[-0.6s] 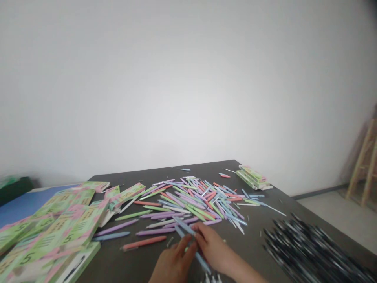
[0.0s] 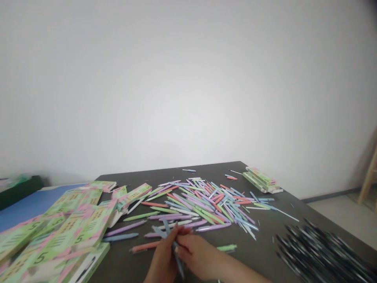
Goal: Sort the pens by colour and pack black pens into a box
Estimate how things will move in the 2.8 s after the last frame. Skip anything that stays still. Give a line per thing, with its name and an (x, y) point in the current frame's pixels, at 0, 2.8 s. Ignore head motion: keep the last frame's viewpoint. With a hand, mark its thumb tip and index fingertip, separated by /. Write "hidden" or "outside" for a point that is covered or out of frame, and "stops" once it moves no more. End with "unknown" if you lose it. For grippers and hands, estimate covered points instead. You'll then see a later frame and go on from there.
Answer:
bunch of light blue pens: (172, 244) (177, 222)
left hand: (180, 226)/(184, 232) (184, 209)/(181, 212)
right hand: (179, 244)/(170, 245) (248, 215)/(242, 210)

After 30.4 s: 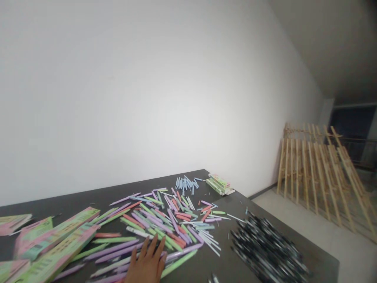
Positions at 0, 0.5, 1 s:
left hand: (161, 258)/(165, 240) (158, 260)/(165, 243) (159, 241)/(164, 239)

